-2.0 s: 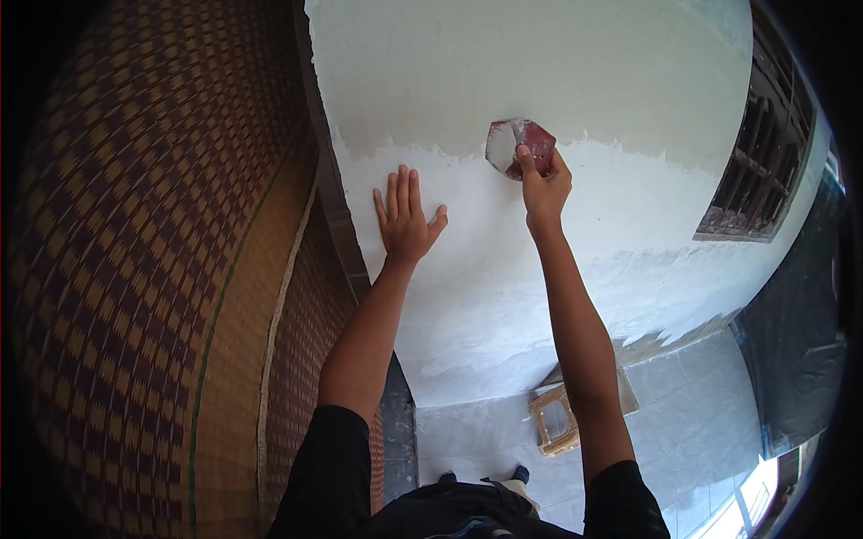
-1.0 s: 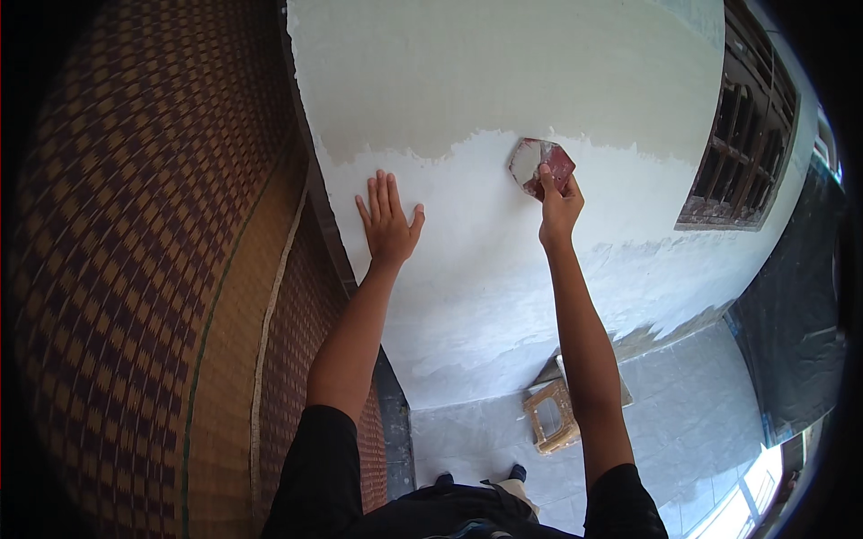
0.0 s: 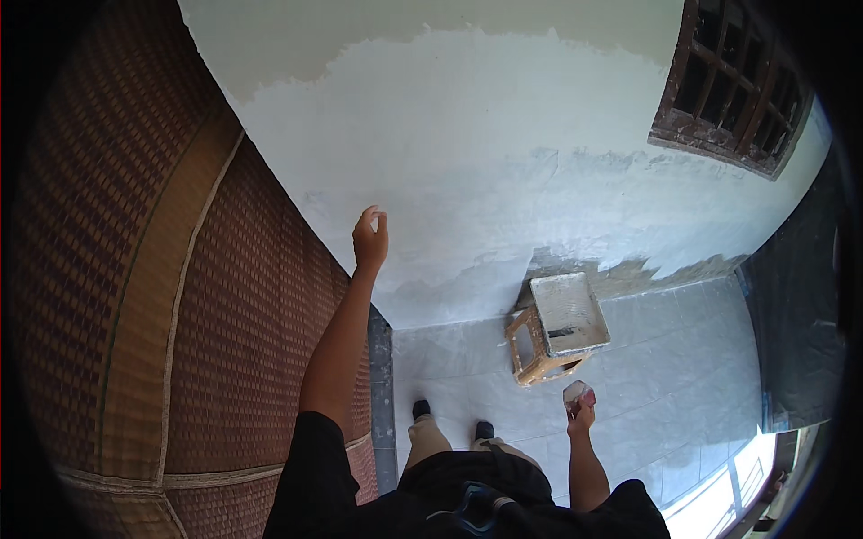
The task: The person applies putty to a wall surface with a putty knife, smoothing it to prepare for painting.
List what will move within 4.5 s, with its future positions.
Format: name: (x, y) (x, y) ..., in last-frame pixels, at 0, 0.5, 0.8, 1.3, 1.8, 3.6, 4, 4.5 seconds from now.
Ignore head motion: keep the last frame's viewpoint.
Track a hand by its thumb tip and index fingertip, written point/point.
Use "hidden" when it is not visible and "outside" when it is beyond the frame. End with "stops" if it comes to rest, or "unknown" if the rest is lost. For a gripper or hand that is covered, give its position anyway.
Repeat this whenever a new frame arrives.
red hexagonal putty scraper: (578, 398) (589, 488) (607, 418) (580, 336) (558, 335) (552, 343) (553, 342) (570, 326)
left hand: (384, 215)/(376, 208) (452, 333)/(451, 328) (482, 331)/(481, 327) (528, 333)/(526, 329) (530, 335)/(529, 332) (537, 342)/(536, 338) (535, 343)/(535, 337) (534, 329)/(533, 322)
right hand: (580, 398)/(583, 394) (594, 489)/(594, 488) (612, 418)/(612, 414) (583, 334)/(581, 333) (561, 335)/(564, 333) (554, 339)/(552, 340) (556, 337)/(553, 339) (575, 325)/(570, 324)

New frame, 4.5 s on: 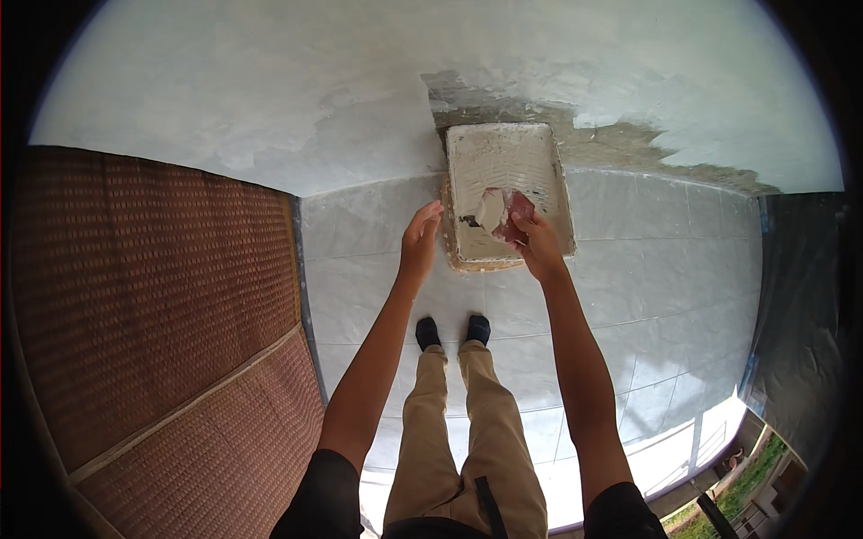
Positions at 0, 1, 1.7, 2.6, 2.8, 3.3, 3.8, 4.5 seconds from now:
red hexagonal putty scraper: (506, 214) (299, 1) hidden hidden hidden hidden hidden hidden
left hand: (433, 216)/(438, 201) (91, 134)/(102, 104) unknown
right hand: (513, 215)/(507, 211) outside unknown

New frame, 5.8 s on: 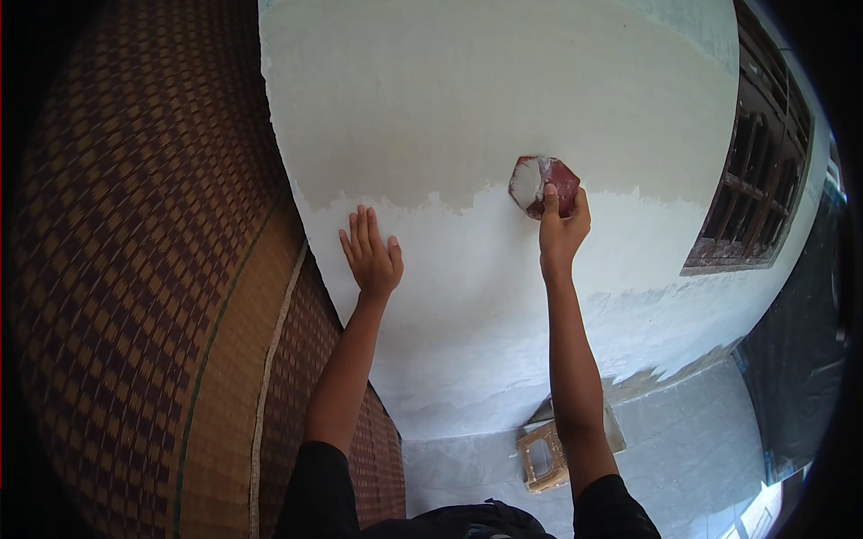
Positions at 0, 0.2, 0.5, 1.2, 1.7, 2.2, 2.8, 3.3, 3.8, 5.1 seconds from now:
red hexagonal putty scraper: (543, 186) (481, 191) (538, 192) (547, 199) (522, 186) (479, 180) (550, 181) (494, 177) (528, 175) (465, 182)
right hand: (544, 185)/(546, 185) (496, 188)/(501, 185) (542, 191)/(546, 190) (551, 195)/(552, 199) (529, 185)/(533, 185) (490, 182)/(496, 181) (552, 181)/(556, 186) (503, 178)/(509, 181) (541, 174)/(542, 178) (477, 181)/(485, 181)

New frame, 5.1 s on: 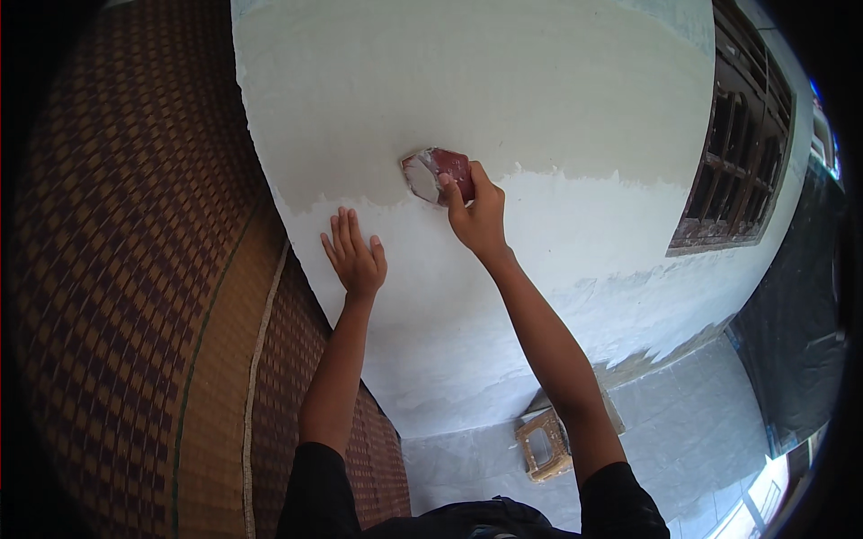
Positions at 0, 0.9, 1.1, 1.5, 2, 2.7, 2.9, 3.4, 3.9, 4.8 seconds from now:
red hexagonal putty scraper: (438, 177) (588, 316) (602, 362) (603, 410) (579, 435) (568, 439) stops
right hand: (449, 175)/(458, 174) (597, 312)/(594, 308) (609, 357)/(607, 353) (607, 407)/(608, 407) (582, 434)/(585, 431) (571, 439)/(574, 435) (570, 440)/(574, 435) (568, 443)/(572, 438) stops

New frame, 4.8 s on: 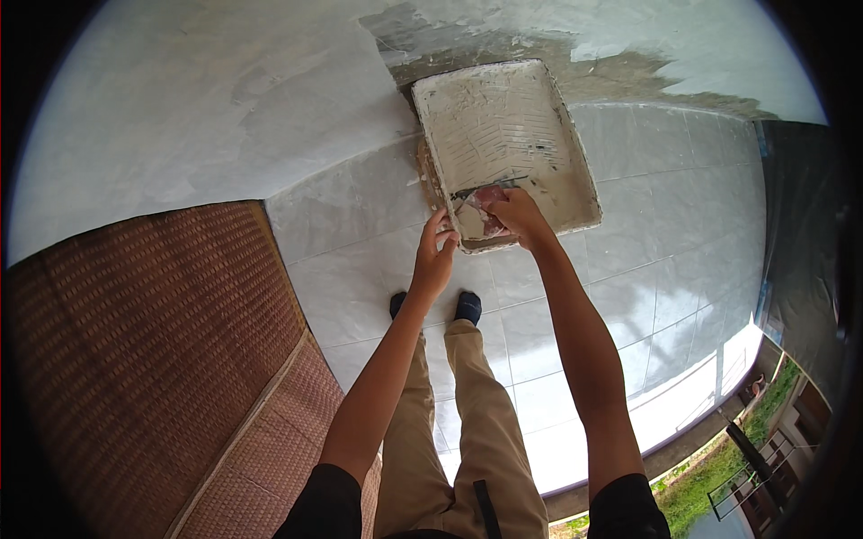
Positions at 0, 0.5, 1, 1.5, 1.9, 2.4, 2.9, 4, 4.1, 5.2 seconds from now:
red hexagonal putty scraper: (485, 213) (486, 211) (500, 200) (456, 139) hidden hidden hidden hidden hidden hidden
left hand: (457, 234)/(445, 209) (457, 233)/(446, 208) (435, 223)/(434, 200) (234, 180)/(244, 135) unknown
right hand: (483, 206)/(482, 205) (486, 204)/(484, 201) (506, 192)/(497, 190) (489, 145)/(462, 110) unknown

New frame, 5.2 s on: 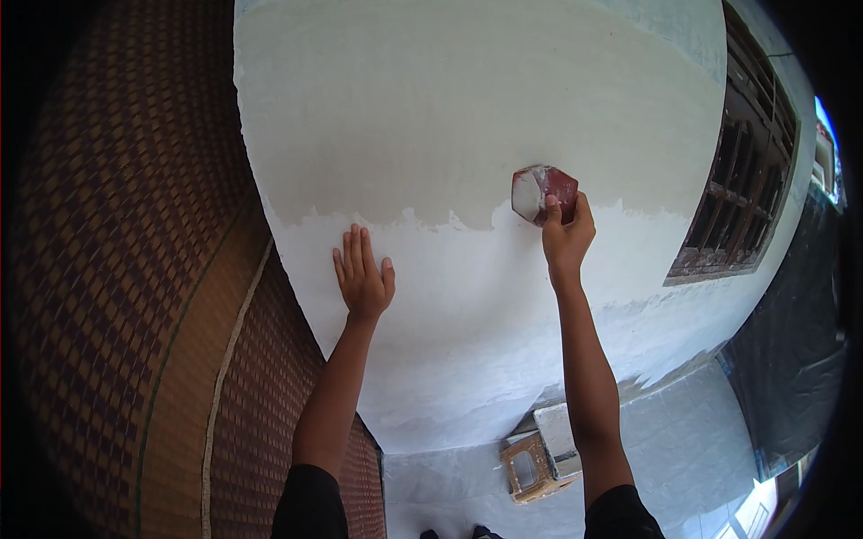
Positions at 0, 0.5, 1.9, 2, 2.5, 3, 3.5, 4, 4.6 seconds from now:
red hexagonal putty scraper: (545, 195) (551, 193) (526, 195) (575, 197) (573, 191) (588, 176) (597, 180) (595, 182) (579, 204)
right hand: (551, 197)/(556, 195) (559, 195)/(563, 190) (534, 197)/(539, 194) (581, 199)/(583, 200) (580, 195)/(583, 192) (593, 177)/(593, 177) (605, 183)/(606, 183) (602, 187)/(604, 186) (585, 209)/(587, 208)

